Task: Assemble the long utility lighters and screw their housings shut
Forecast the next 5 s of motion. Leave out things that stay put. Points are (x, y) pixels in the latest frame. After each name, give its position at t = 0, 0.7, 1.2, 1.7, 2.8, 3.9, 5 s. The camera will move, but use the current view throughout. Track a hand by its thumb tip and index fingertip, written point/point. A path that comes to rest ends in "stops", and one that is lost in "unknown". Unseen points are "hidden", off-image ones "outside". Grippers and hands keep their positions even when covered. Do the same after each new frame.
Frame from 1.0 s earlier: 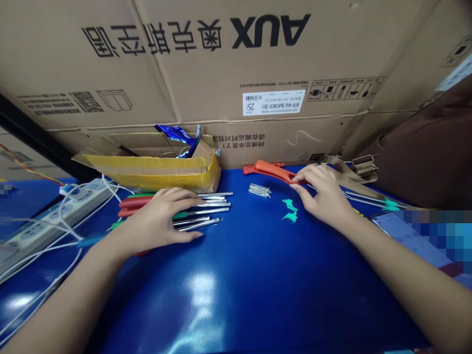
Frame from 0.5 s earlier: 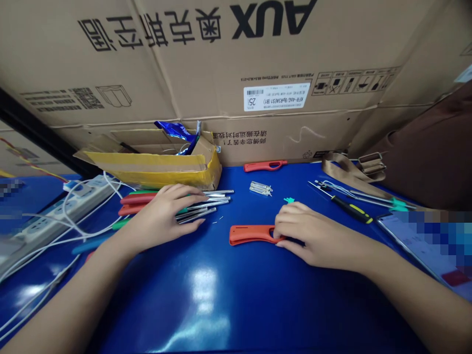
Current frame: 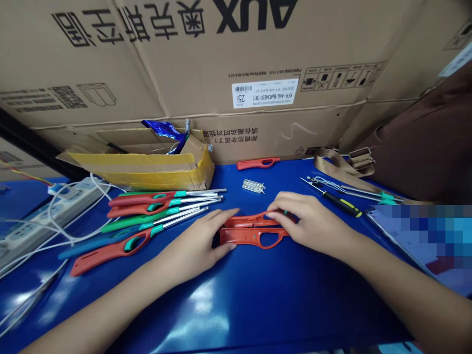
red lighter housing half: (252, 238) (257, 265) (258, 260) (259, 262) (257, 256) stops
metal nozzle tube with igniter wires: (355, 193) (355, 193) (355, 193) (328, 182) (286, 178) (294, 180) (297, 178)
metal nozzle tube with igniter wires: (358, 189) (358, 189) (358, 189) (330, 179) (283, 179) stops
left hand: (232, 242)/(241, 212) (236, 238)/(239, 223) (239, 256)/(252, 247) (246, 279)/(253, 254) (252, 223)/(257, 211) (270, 188)/(264, 185) (271, 185)/(272, 169)
right hand: (271, 214)/(270, 221) (273, 249)/(284, 253) (328, 187)/(322, 181) (335, 182)/(339, 175) (292, 187)/(293, 188) (295, 186)/(298, 188) (297, 182)/(299, 185)

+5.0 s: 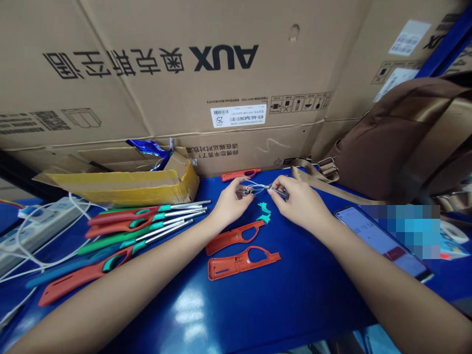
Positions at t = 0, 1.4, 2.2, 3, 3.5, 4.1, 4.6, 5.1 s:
metal nozzle tube with igniter wires: (267, 188) (273, 183) (274, 178) (242, 238) (240, 244) stops
left hand: (252, 195)/(252, 180) (259, 203)/(262, 170) (256, 186)/(260, 182) (225, 243)/(230, 234) (224, 245)/(231, 243) (226, 245)/(232, 245) (228, 249)/(233, 247) (229, 252)/(235, 243)
right hand: (273, 191)/(275, 193) (275, 184)/(276, 188) (275, 183)/(278, 185) (241, 240)/(237, 246) (241, 248)/(232, 253) (241, 246)/(241, 247) stops

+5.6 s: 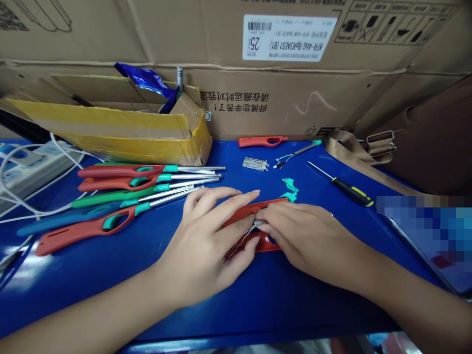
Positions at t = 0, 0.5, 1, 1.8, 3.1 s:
red lighter housing half: (261, 244) (261, 244) (261, 244) (251, 236) (232, 230)
metal nozzle tube with igniter wires: (260, 223) (261, 230) (267, 229) (291, 205) (263, 228)
left hand: (251, 233)/(264, 222) (248, 235)/(259, 236) (249, 235)/(262, 235) (237, 245)/(240, 240) (211, 234)/(219, 232)
right hand: (265, 226)/(261, 230) (271, 229)/(268, 234) (261, 237)/(275, 235) (291, 210)/(304, 215) (271, 227)/(276, 234)

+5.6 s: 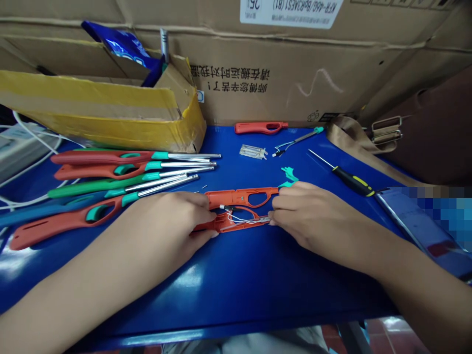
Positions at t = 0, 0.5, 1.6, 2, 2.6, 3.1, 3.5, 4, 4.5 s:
red lighter housing half: (229, 222) (232, 227) (235, 228) (236, 229) (237, 228) (234, 228) stops
metal nozzle tube with igniter wires: (265, 219) (265, 229) (262, 230) (262, 231) (263, 228) (267, 230) (269, 229) (276, 227) (259, 232)
left hand: (211, 226)/(223, 224) (220, 231)/(228, 230) (234, 224)/(239, 217) (230, 220)/(241, 218) (237, 218)/(243, 221) (227, 221)/(239, 218) (227, 228)/(234, 216) (228, 235)/(238, 213) (236, 236)/(245, 217)
right hand: (276, 219)/(283, 233) (274, 222)/(283, 232) (271, 225)/(271, 227) (271, 229)/(268, 230) (270, 225)/(268, 226) (272, 235)/(263, 239) (265, 207)/(253, 216) (257, 219)/(240, 217) (266, 226)/(252, 230)

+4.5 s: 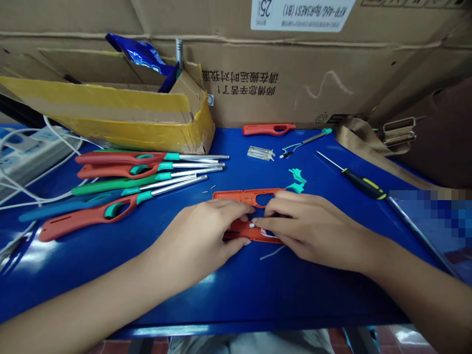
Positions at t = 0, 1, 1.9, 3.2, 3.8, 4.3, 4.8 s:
red lighter housing half: (240, 230) (240, 229) (240, 229) (245, 230) (249, 226) stops
metal nozzle tube with igniter wires: (267, 232) (267, 233) (265, 232) (298, 233) (300, 223) (294, 224) (291, 225)
left hand: (244, 235)/(253, 217) (244, 236)/(253, 220) (244, 235)/(253, 219) (244, 235)/(264, 221) (242, 233)/(260, 219) (241, 232)/(258, 219) (241, 230)/(259, 223)
right hand: (274, 226)/(259, 229) (273, 225)/(256, 229) (268, 226)/(254, 226) (286, 240)/(287, 232) (307, 225)/(308, 230) (299, 222)/(303, 231) (294, 222)/(297, 232)

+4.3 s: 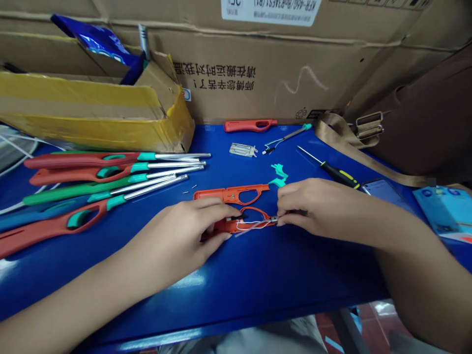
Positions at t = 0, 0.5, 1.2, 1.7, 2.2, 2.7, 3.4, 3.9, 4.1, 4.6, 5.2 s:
red lighter housing half: (232, 225) (233, 223) (229, 225) (241, 219) (241, 218) (240, 219) (234, 220) (238, 220) stops
metal nozzle tube with igniter wires: (276, 219) (273, 220) (268, 220) (266, 223) (262, 222) (261, 219) (258, 221) (261, 221) (263, 220) (274, 215) (277, 215)
left hand: (223, 232)/(241, 217) (223, 230)/(241, 220) (231, 232)/(238, 227) (234, 228)/(238, 230) (235, 230)/(239, 230) (232, 224)/(238, 230) (232, 225)/(235, 225) (233, 229)/(244, 234) (231, 231)/(242, 237) (232, 230)/(241, 235) (232, 234)/(233, 233)
right hand: (281, 217)/(285, 226) (275, 217)/(279, 226) (267, 224)/(262, 226) (268, 228)/(265, 233) (258, 227)/(263, 232) (257, 221)/(258, 225) (257, 220)/(255, 226) (259, 221)/(254, 227) (259, 222)/(253, 230) (266, 192)/(265, 202) (260, 179)/(249, 160)

